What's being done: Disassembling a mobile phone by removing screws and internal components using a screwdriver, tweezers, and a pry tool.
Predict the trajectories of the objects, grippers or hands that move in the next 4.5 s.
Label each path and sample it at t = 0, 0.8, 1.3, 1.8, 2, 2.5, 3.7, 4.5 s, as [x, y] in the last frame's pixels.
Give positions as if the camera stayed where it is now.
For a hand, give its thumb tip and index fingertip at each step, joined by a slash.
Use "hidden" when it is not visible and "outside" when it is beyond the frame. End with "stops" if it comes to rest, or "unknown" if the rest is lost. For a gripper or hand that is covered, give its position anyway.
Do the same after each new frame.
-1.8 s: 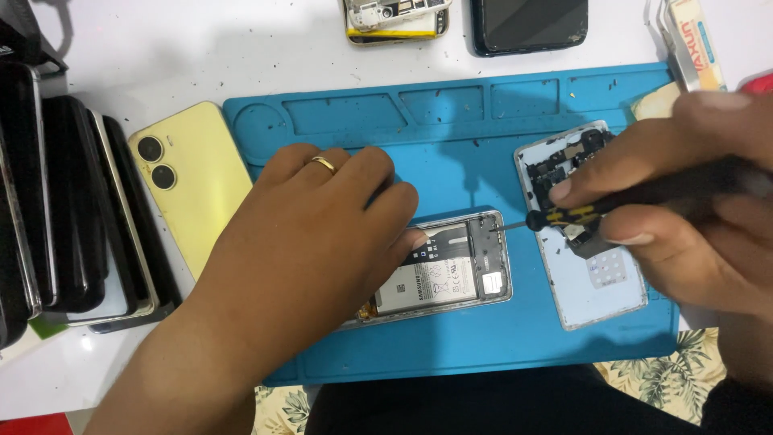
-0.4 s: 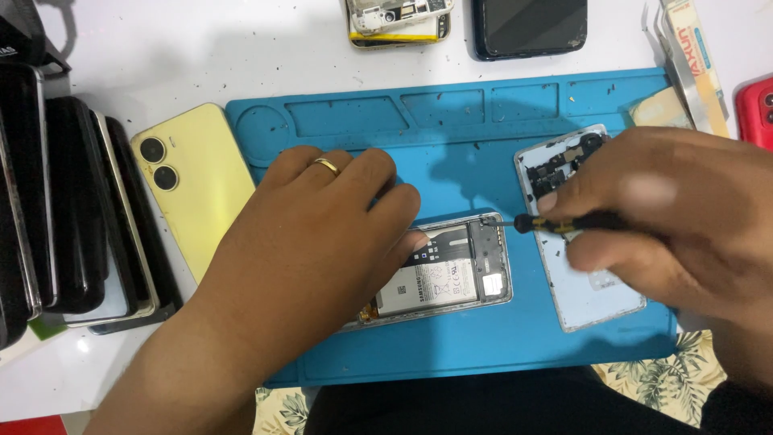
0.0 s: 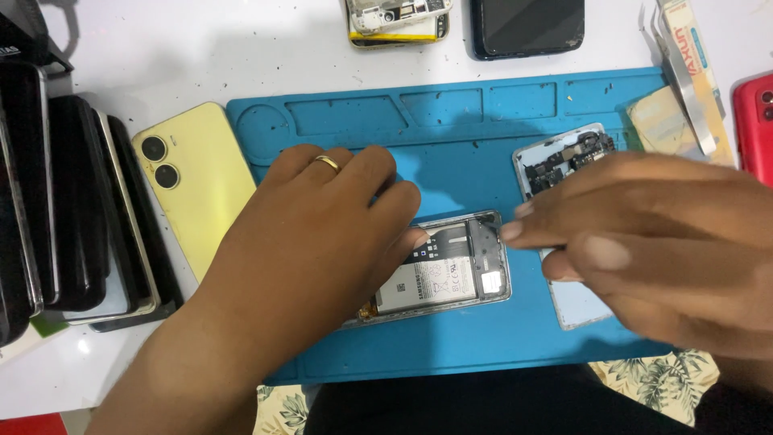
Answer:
black and yellow screwdriver: [587, 228] [575, 247] [597, 233] [596, 242] [579, 246] [598, 235] [585, 248] [622, 228]
right hand: [576, 251]/[512, 232] [574, 280]/[557, 219] [570, 250]/[535, 222] [570, 265]/[609, 177] [554, 266]/[572, 234] [576, 263]/[540, 211] [566, 289]/[588, 233] [606, 236]/[644, 153]

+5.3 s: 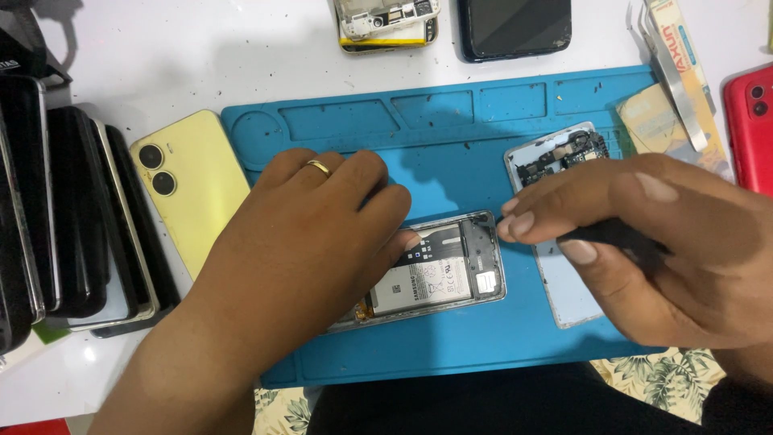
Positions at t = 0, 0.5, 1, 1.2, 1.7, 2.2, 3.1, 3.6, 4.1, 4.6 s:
black and yellow screwdriver: [598, 232] [563, 248] [577, 243] [612, 224] [610, 223] [596, 225] [637, 147] [640, 146] [623, 154] [587, 202]
opened phone with exposed battery: [409, 272] [410, 271] [410, 270] [410, 271] [411, 271] [410, 270] [460, 281] [492, 284] [482, 285] [479, 287]
left hand: [405, 232]/[382, 220] [404, 236]/[383, 218] [405, 233]/[384, 218] [405, 233]/[384, 218] [405, 233]/[384, 218] [405, 232]/[382, 220] [438, 224]/[456, 237] [457, 208]/[467, 236] [451, 205]/[463, 226] [456, 214]/[465, 223]
right hand: [578, 245]/[530, 220] [553, 294]/[578, 276] [554, 254]/[548, 250] [583, 237]/[573, 185] [574, 240]/[546, 203] [568, 244]/[535, 209] [581, 156]/[567, 86] [577, 145]/[576, 72] [562, 155]/[563, 85] [532, 200]/[517, 141]

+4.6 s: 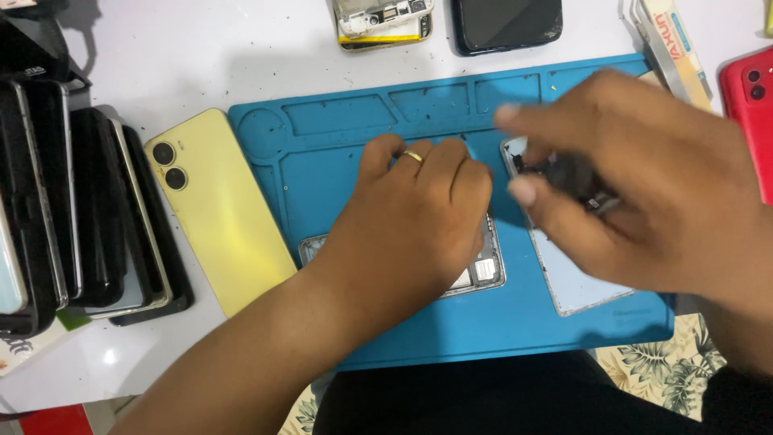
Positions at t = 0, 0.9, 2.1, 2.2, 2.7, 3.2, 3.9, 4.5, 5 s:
black and yellow screwdriver: [570, 176] hidden [571, 179] [572, 177] [739, 6] [711, 24] [706, 37] stops
curved metal tweezers: [658, 54] [658, 54] [658, 54] [658, 54] [658, 54] [671, 17] [557, 130] [506, 167] [504, 174]
opened phone with exposed battery: [473, 268] [307, 256] [440, 263] [441, 261] [440, 248] [440, 253] [438, 258] stops
left hand: [451, 199]/[459, 206] [449, 206]/[451, 200] [449, 212]/[444, 188] [448, 221]/[435, 196] [448, 292]/[441, 196] [421, 308]/[438, 208] [417, 299]/[455, 217] stops
right hand: [521, 179]/[505, 122] [451, 273]/[469, 289] [610, 172]/[563, 149] [609, 169]/[566, 147] [718, 36]/[717, 4] [674, 44]/outside [570, 200]/[543, 137] [555, 197]/[512, 172] [541, 204]/[513, 180]

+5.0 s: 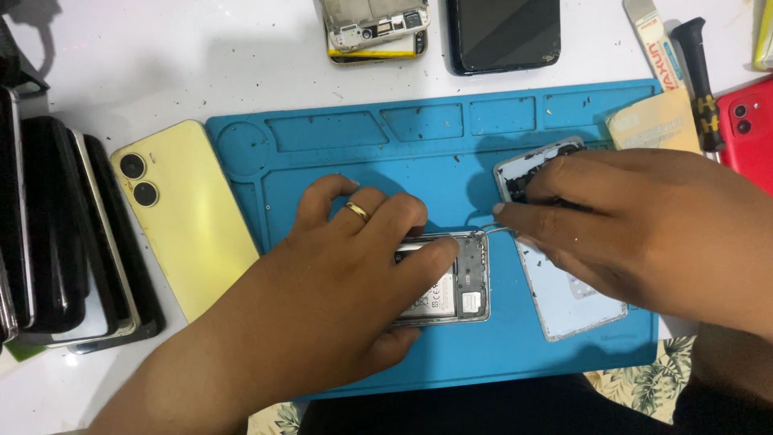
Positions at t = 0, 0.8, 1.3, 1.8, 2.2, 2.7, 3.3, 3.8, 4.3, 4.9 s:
curved metal tweezers: [500, 227] [491, 222] [491, 223] [494, 218] [506, 188] [536, 260] [663, 166] [634, 182] [617, 222] [725, 247]
opened phone with exposed battery: [428, 295] [428, 295] [428, 294] [427, 284] [425, 271] [422, 266] [418, 255] [429, 253] [441, 248] [441, 248]
black loudspeaker module: [471, 278] [471, 278] [471, 278] [473, 271] [471, 255] [481, 276] [551, 188] [513, 226] [551, 300] [632, 293]
left hand: [404, 327]/[438, 253] [403, 326]/[437, 256] [405, 325]/[436, 258] [403, 322]/[440, 246] [401, 308]/[442, 233] [398, 304]/[429, 236] [395, 297]/[423, 221] [464, 281]/[449, 234] [478, 261]/[477, 268] [471, 266]/[488, 241]
right hand: [530, 239]/[503, 213] [539, 226]/[497, 197] [541, 219]/[498, 194] [541, 210]/[505, 192] [520, 227]/[507, 150] [533, 265]/[513, 246] [607, 167]/[618, 159] [564, 197]/[572, 207] [569, 290]/[508, 220] [618, 296]/[580, 268]

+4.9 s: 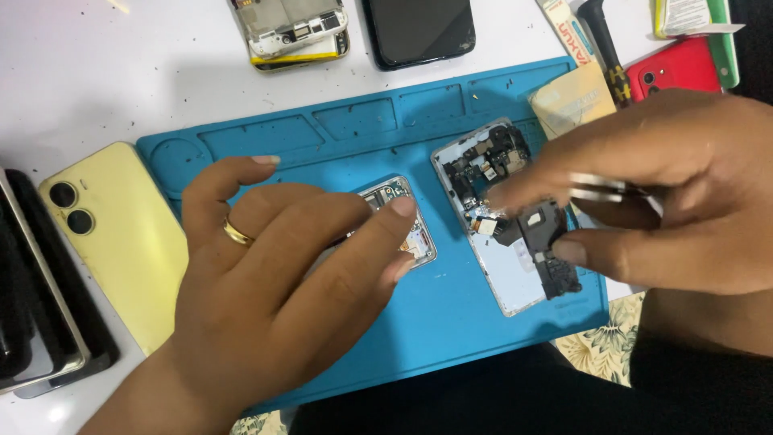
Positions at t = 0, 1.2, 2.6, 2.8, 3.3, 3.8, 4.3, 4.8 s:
curved metal tweezers: [604, 188] [599, 248] [563, 285] [561, 288] [514, 201] [422, 194] [418, 196] [416, 200]
opened phone with exposed battery: [411, 236] [411, 236] [411, 236] [411, 236] [389, 245] [399, 262] stops
black loudspeaker module: [548, 248] [541, 287] [532, 284] [525, 278] [501, 276] stops
left hand: [393, 241]/[404, 214] [340, 200]/[339, 192] [333, 196]/[337, 216] [340, 201]/[339, 215] [367, 301]/[343, 207] [361, 308]/[357, 217] [363, 307]/[363, 217] [365, 310]/[364, 216]
right hand: [546, 255]/[508, 233] [579, 297]/[587, 249] [570, 297]/[562, 271] [571, 300]/[566, 272] [514, 214]/[492, 184] [474, 187]/[426, 172] [467, 210]/[425, 183] [466, 211]/[425, 187]

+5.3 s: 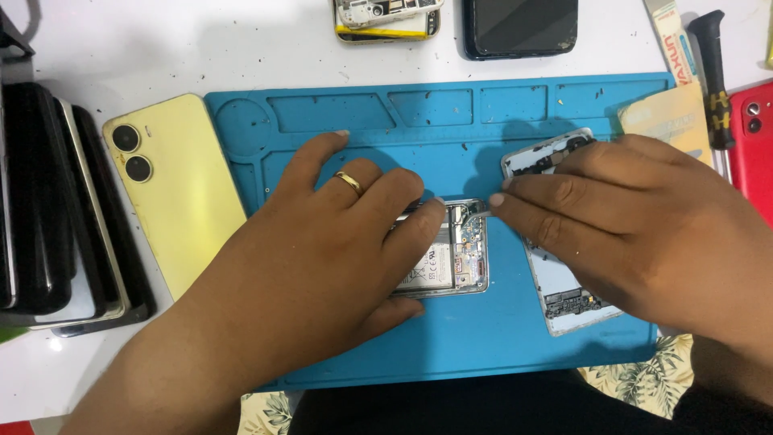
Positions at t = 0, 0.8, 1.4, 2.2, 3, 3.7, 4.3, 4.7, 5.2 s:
curved metal tweezers: [481, 215] [478, 221] [478, 222] [494, 217] [487, 230] [500, 201] [495, 198] [491, 205] [501, 205]
right hand: [533, 234]/[493, 203] [537, 234]/[498, 208] [535, 224]/[499, 207] [544, 244]/[512, 206] [537, 237]/[508, 214] [541, 222]/[525, 189] [539, 215]/[521, 186] [536, 211]/[515, 193] [535, 230]/[523, 196]

